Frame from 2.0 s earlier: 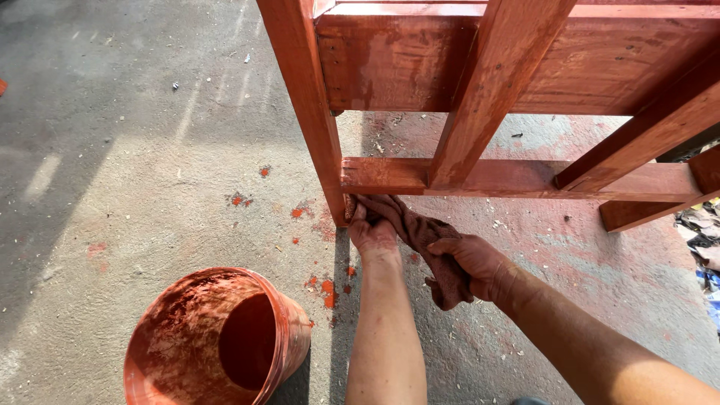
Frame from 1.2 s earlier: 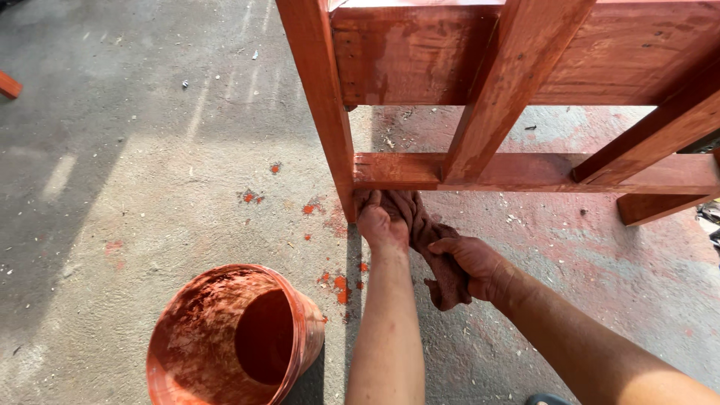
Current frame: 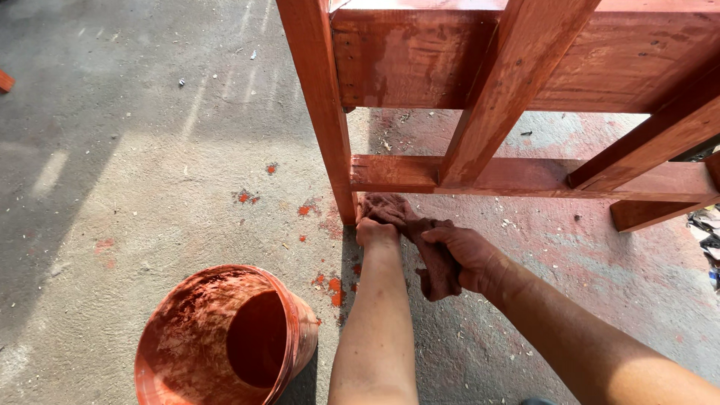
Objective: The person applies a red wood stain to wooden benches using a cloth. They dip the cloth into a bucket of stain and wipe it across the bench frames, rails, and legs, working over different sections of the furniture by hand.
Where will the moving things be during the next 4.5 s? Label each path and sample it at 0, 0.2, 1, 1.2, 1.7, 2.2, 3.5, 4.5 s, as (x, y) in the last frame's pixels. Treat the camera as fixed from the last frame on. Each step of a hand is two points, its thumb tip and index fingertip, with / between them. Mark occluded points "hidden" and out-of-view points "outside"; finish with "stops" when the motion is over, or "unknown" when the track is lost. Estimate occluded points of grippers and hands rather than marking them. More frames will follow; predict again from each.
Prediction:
red-brown stained cloth: (423, 240) (422, 239) (416, 243) (405, 248) (406, 249) (407, 245) (417, 240) (400, 202)
left hand: (369, 216)/(374, 206) (379, 206)/(386, 192) (352, 235)/(356, 230) (348, 223)/(347, 226) (366, 218)/(361, 229) (341, 227)/(343, 223) (396, 209)/(397, 212) (336, 157)/(331, 163)
right hand: (426, 231)/(420, 236) (425, 235)/(420, 238) (420, 227)/(413, 232) (407, 236)/(400, 242) (403, 235)/(398, 239) (421, 248)/(408, 232) (415, 244)/(406, 239) (417, 202)/(406, 199)

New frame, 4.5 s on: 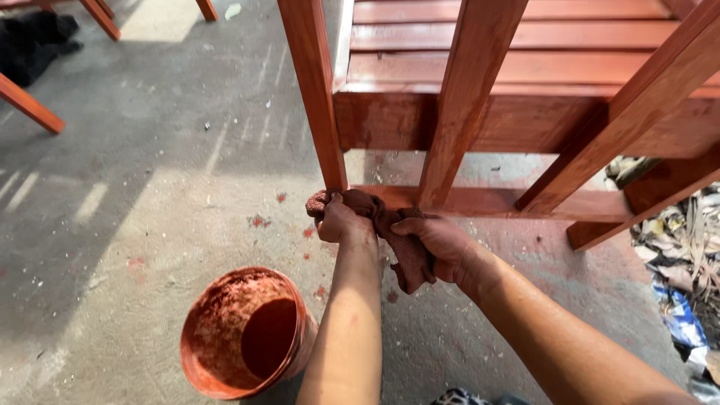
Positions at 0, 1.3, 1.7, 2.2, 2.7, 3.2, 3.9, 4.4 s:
red-brown stained cloth: (388, 225) (394, 175) (418, 213) (425, 206) (426, 205) (420, 199) (437, 226) (432, 224)
left hand: (337, 189)/(333, 194) (354, 82)/(343, 67) (376, 142)/(367, 131) (390, 127)/(377, 117) (382, 141)/(385, 96) (379, 137)/(355, 92) (403, 163)/(409, 144) (393, 151)/(391, 141)
right hand: (398, 223)/(391, 222) (408, 191)/(390, 178) (437, 226)/(427, 229) (437, 218)/(432, 228) (434, 220)/(429, 229) (434, 216)/(427, 225) (440, 227)/(437, 235) (437, 226)/(431, 233)

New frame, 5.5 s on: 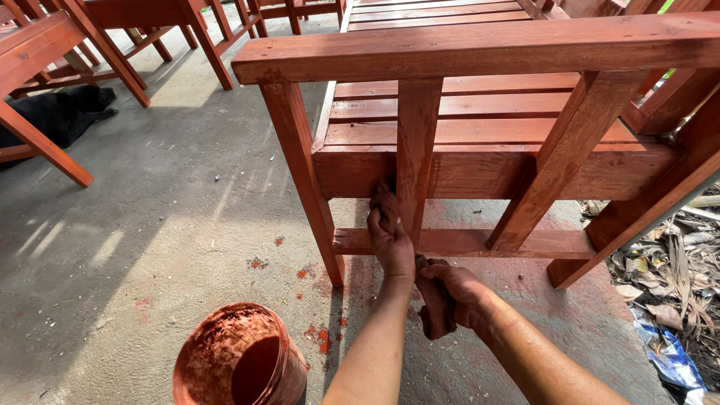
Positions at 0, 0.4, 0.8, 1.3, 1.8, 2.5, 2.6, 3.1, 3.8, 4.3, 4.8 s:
red-brown stained cloth: (421, 270) (410, 282) (394, 288) (388, 287) (414, 293) (462, 311) (466, 312) (450, 298) (432, 249) (432, 222) (427, 268)
left hand: (397, 215)/(378, 201) (393, 242)/(383, 232) (378, 245)/(368, 228) (364, 244)/(361, 239) (385, 254)/(386, 248) (410, 245)/(423, 252) (415, 254)/(424, 255) (404, 240)/(402, 238) (431, 168)/(427, 155) (426, 127)/(433, 102) (412, 224)/(418, 215)
right hand: (426, 268)/(421, 276) (423, 279)/(418, 286) (400, 290)/(397, 294) (395, 290)/(391, 296) (422, 286)/(414, 293) (455, 292)/(451, 297) (458, 293)/(454, 300) (449, 287)/(443, 292) (432, 257)/(423, 266) (434, 232)/(421, 236) (440, 272)/(435, 277)

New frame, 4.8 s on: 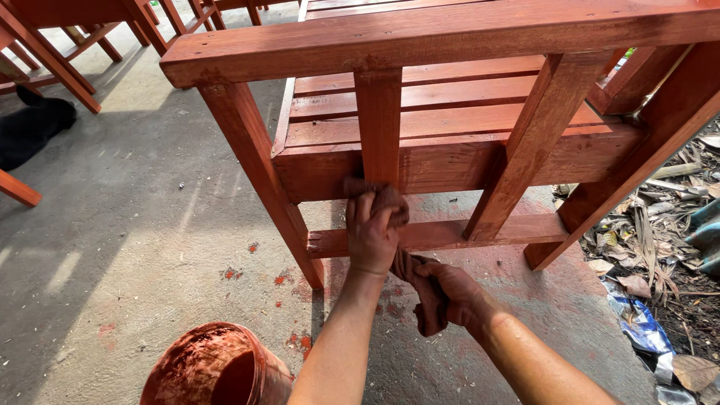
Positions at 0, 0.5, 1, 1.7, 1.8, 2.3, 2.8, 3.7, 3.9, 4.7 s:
red-brown stained cloth: (406, 263) (423, 284) (424, 184) (413, 204) (410, 204) (411, 209) (410, 199) (410, 217) (468, 231) (450, 221)
left hand: (387, 220)/(392, 211) (397, 264)/(402, 252) (444, 197)/(410, 163) (466, 182)/(416, 146) (462, 186)/(424, 144) (453, 211)/(417, 176) (460, 190)/(409, 154) (446, 137)/(420, 112) (458, 179)/(439, 167) (451, 243)/(450, 235)
right hand: (419, 267)/(415, 272) (434, 275)/(426, 284) (442, 250)/(430, 268) (446, 255)/(438, 271) (445, 254)/(436, 269) (450, 260)/(438, 276) (441, 253)/(435, 268) (458, 236)/(444, 239) (475, 221)/(463, 223) (440, 189)/(459, 172)

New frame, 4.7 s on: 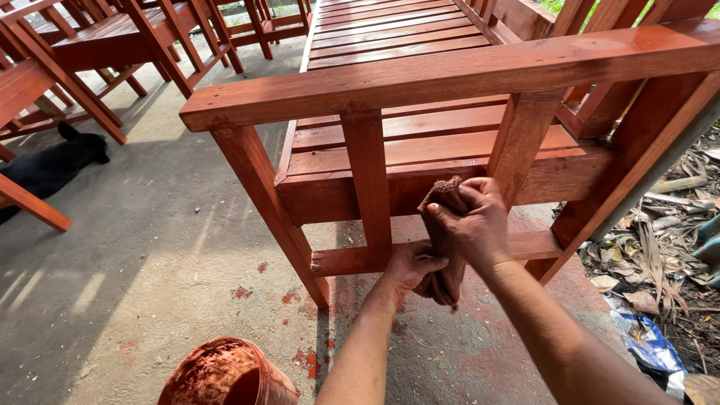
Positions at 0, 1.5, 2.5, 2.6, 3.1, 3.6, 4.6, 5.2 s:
red-brown stained cloth: (443, 240) (410, 238) (479, 246) (475, 242) (448, 229) (473, 197) (457, 263) (480, 270)
left hand: (447, 261)/(447, 253) (419, 273)/(410, 264) (426, 265)/(419, 271) (416, 262)/(423, 270) (423, 210)/(405, 194) (496, 207)/(477, 186) (436, 205)/(425, 197) (489, 219)/(471, 205)
right hand: (431, 210)/(448, 194) (420, 201)/(424, 202) (539, 196)/(538, 196) (540, 205)/(537, 205) (479, 238)/(464, 238) (474, 241)/(465, 248) (456, 253)/(449, 259) (466, 272)/(459, 286)

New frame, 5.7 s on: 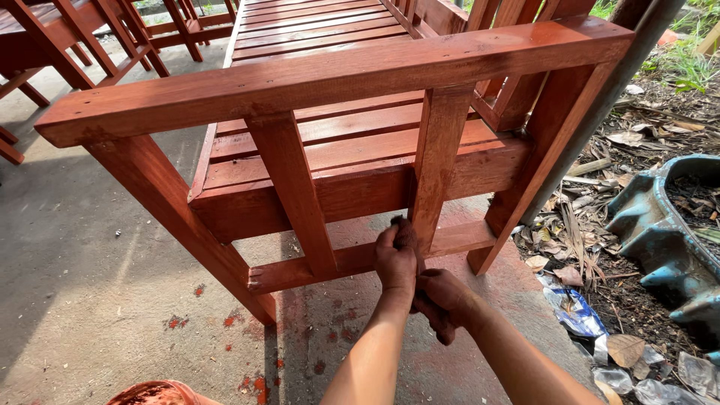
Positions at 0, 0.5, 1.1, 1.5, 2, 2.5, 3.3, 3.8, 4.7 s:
red-brown stained cloth: (422, 287) (401, 251) (428, 293) (425, 305) (401, 268) (421, 299) (418, 239) (418, 198) (314, 284)
left hand: (408, 230)/(404, 218) (435, 177)/(402, 162) (409, 170)/(406, 164) (407, 204)/(407, 201) (413, 181)/(412, 176) (415, 239)/(403, 239) (425, 112)/(419, 108) (435, 152)/(430, 115) (276, 211)/(263, 197)
right hand: (410, 275)/(408, 289) (411, 250)/(403, 267) (411, 254)/(407, 267) (401, 270)/(405, 287) (393, 254)/(403, 273) (407, 296)/(404, 307) (415, 217)/(398, 226) (420, 227)/(411, 239) (324, 270)/(320, 278)

